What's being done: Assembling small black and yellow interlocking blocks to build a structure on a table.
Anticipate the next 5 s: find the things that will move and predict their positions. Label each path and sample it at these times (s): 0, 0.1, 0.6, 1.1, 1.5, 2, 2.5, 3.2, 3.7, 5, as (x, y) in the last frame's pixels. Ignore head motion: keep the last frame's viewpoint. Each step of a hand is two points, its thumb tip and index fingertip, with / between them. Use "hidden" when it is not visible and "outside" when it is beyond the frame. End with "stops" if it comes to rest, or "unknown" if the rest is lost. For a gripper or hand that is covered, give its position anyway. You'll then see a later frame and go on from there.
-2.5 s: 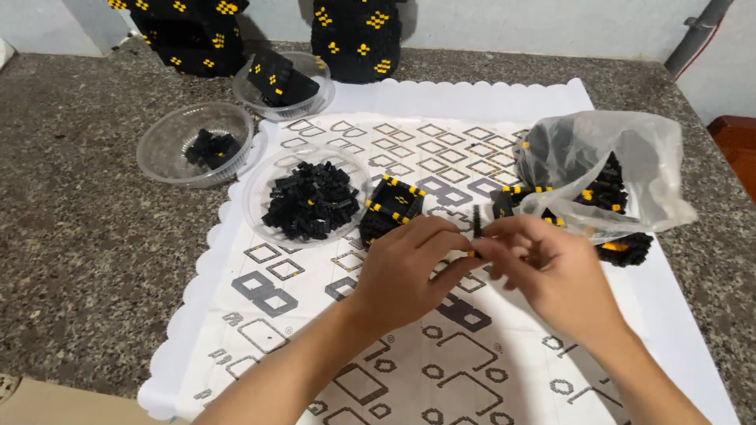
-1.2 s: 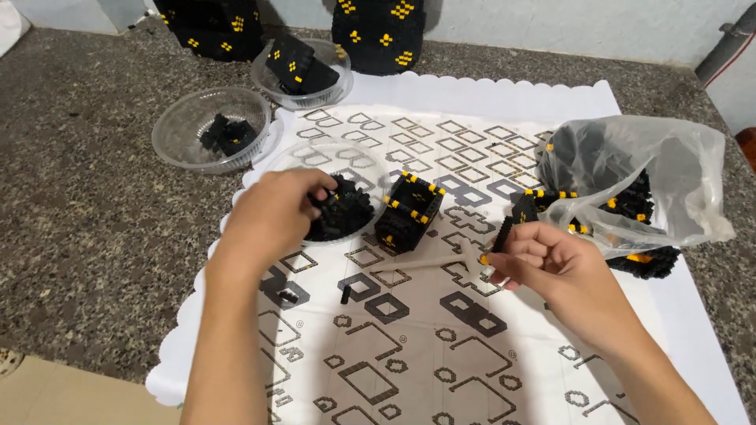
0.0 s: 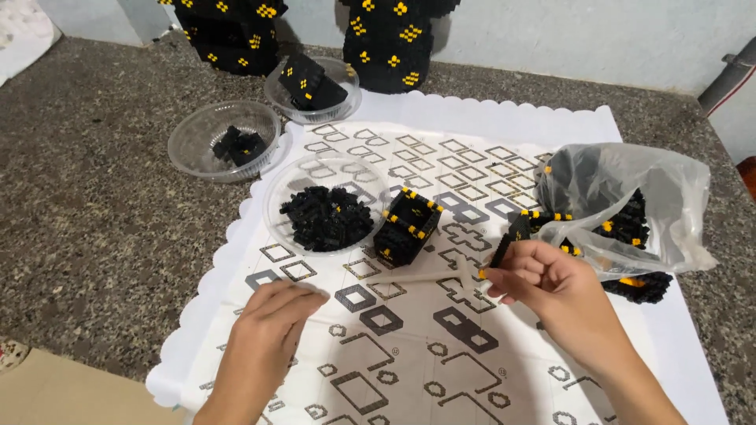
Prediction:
thin black block strip with yellow corner: (499, 254) (497, 254) (494, 257) (495, 257) (511, 247) (521, 241) (498, 260) (500, 250) stops
left hand: (310, 314)/(327, 303) (308, 318)/(327, 298) (306, 214)/(318, 200) (294, 226)/(308, 229) (295, 217)/(304, 222) (384, 241)/(380, 236) (481, 279)/(483, 271) (470, 270)/(484, 256) (472, 267)/(479, 258) (475, 276)/(480, 263)
right hand: (493, 276)/(503, 275) (490, 276)/(503, 278) (487, 277)/(504, 284) (488, 278)/(498, 281) (502, 267)/(514, 272) (517, 263)/(516, 252) (495, 286)/(490, 266) (494, 268)/(488, 264) stops

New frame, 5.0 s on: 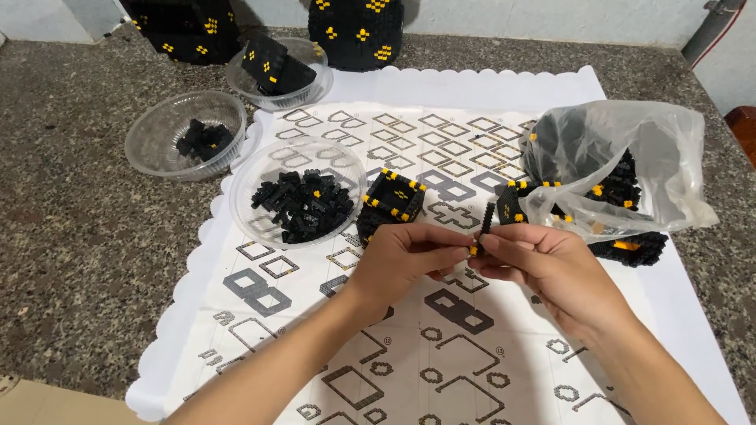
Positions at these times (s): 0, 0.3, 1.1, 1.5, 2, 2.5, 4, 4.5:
thin black block strip with yellow corner: (484, 228) (484, 229) (480, 235) (479, 247) (478, 258) (473, 268) (465, 261) (464, 264)
left hand: (463, 255)/(467, 241) (464, 256)/(468, 242) (466, 260)/(467, 252) (446, 259)/(451, 239) (452, 251)/(461, 245) (462, 265)/(456, 262) (466, 262)/(463, 263) (467, 265)/(464, 264)
right hand: (488, 244)/(477, 239) (487, 245)/(476, 240) (481, 254)/(476, 251) (481, 269)/(479, 224) (483, 266)/(484, 241) (486, 275)/(478, 252) (492, 279)/(476, 254) (491, 282)/(474, 259)

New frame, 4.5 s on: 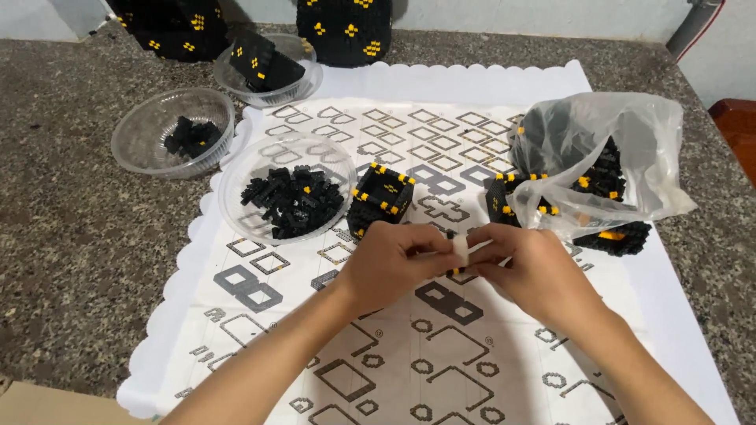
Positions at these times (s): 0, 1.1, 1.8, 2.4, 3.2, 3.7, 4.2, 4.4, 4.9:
small white plastic hammer: (449, 248) (449, 260) (446, 265) (451, 254) (419, 247) (399, 242) stops
clear plastic bag of blocks: (598, 163) (598, 163) (598, 163) (598, 163) (598, 163) (615, 165) (615, 172) (620, 178) (627, 177)
left hand: (455, 257)/(453, 256) (467, 260)/(456, 266) (457, 267)/(449, 269) (461, 265)/(452, 268) (392, 257)/(442, 212) (460, 283)/(465, 272) (462, 294)/(462, 295) stops
right hand: (480, 274)/(463, 251) (482, 269)/(461, 244) (480, 269)/(460, 245) (481, 269)/(460, 244) (525, 217)/(517, 208) (675, 149)/(658, 131) (626, 149)/(630, 145) (632, 160)/(633, 135) (619, 186)/(613, 154)

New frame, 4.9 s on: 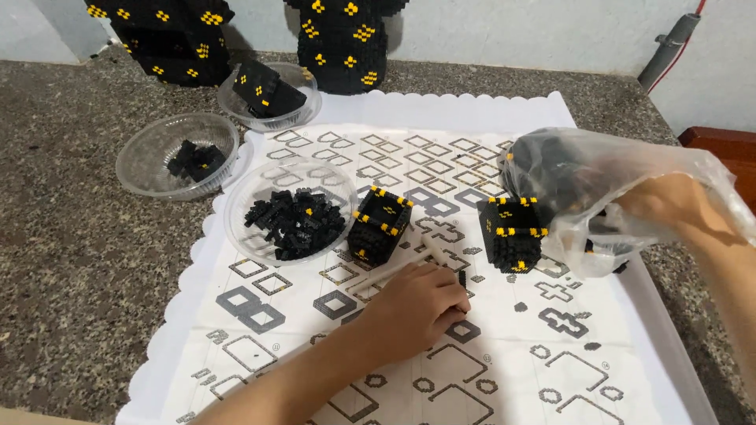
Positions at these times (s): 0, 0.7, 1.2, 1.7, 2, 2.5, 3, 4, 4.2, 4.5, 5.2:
small white plastic hammer: (402, 264) (402, 264) (402, 264) (402, 264) (402, 264) (402, 264) (402, 264) (402, 264) (402, 264) (433, 259) (454, 281)
short black block piece: hidden hidden (464, 283) (462, 295) (435, 295) (438, 299) (436, 298) (438, 297) (439, 297) (441, 297) (445, 296)
left hand: (460, 310)/(459, 315) (453, 305)/(458, 300) (474, 290)/(472, 263) (466, 298)/(470, 280) (433, 299)/(442, 288) (426, 302)/(432, 299) (425, 298)/(435, 297) (429, 297)/(428, 302) (433, 278)/(435, 275) (424, 269)/(425, 260) (446, 283)/(449, 282)
right hand: (602, 207)/(595, 177) (613, 209)/(605, 179) (479, 272)/(480, 260) (466, 283)/(486, 271) (460, 295)/(461, 282) (467, 303)/(452, 295) (461, 300)/(452, 295) (462, 298)/(451, 286) (462, 297)/(452, 284) (470, 303)/(457, 288) (471, 299)/(466, 276)

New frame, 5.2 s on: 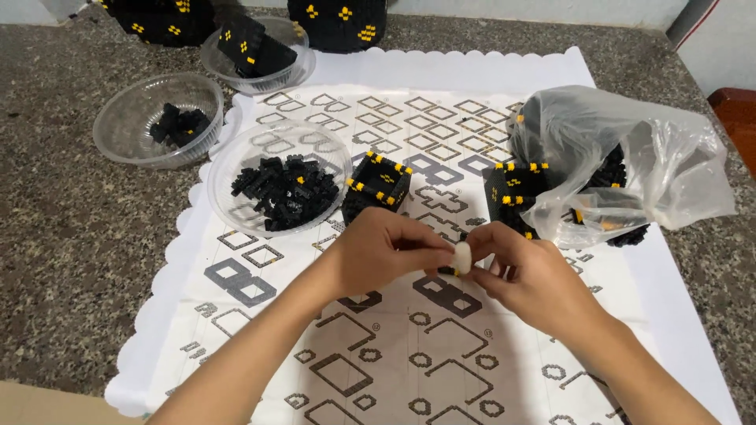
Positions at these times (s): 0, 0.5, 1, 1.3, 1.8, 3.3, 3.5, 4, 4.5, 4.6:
small white plastic hammer: (451, 255) (437, 258) (452, 246) (444, 254) (446, 263) (449, 254) (441, 248) (424, 237) (437, 245) (436, 245)
clear plastic bag of blocks: (618, 164) (618, 164) (618, 164) (618, 164) (618, 164) (618, 164) (618, 164) (618, 164) (642, 162) (641, 163)
left hand: (446, 256)/(449, 255) (444, 259)/(451, 248) (452, 254)/(458, 238) (451, 256)/(460, 245) (447, 260)/(451, 252) (450, 257)/(454, 249) (440, 252)/(442, 245) (428, 236)/(436, 226) (425, 244)/(437, 240) (424, 244)/(436, 243)
right hand: (473, 274)/(468, 249) (472, 275)/(467, 248) (475, 278)/(471, 240) (480, 280)/(470, 232) (486, 273)/(470, 251) (493, 270)/(474, 244) (492, 270)/(473, 245) (488, 270)/(468, 253) (664, 177)/(655, 164) (686, 175)/(680, 165)

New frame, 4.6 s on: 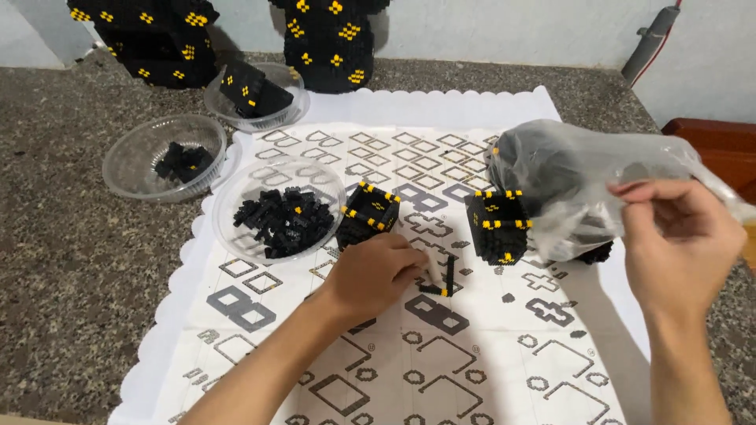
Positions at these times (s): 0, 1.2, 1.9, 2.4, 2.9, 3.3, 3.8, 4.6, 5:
small white plastic hammer: (425, 267) (399, 265) (399, 265) (399, 265) (399, 265) (399, 265) (399, 265) hidden hidden
clear plastic bag of blocks: (600, 190) (597, 192) (602, 196) (604, 198) (600, 208) (589, 209) (579, 207) (566, 199) (566, 199)
left hand: (415, 266)/(426, 265) (530, 311)/(544, 252) (524, 312)/(544, 254) (521, 314)/(536, 247) (519, 315)/(536, 263) (260, 214)/(291, 212) (296, 204)/(307, 193) (456, 254)/(458, 251) (471, 294)/(474, 289)
right hand: (633, 201)/(626, 193) (488, 217)/(475, 209) (539, 197)/(501, 147) (566, 168)/(544, 178) (584, 204)/(563, 187) (570, 198)/(561, 191) (545, 184)/(534, 157) (466, 257)/(444, 274) (479, 301)/(495, 321)

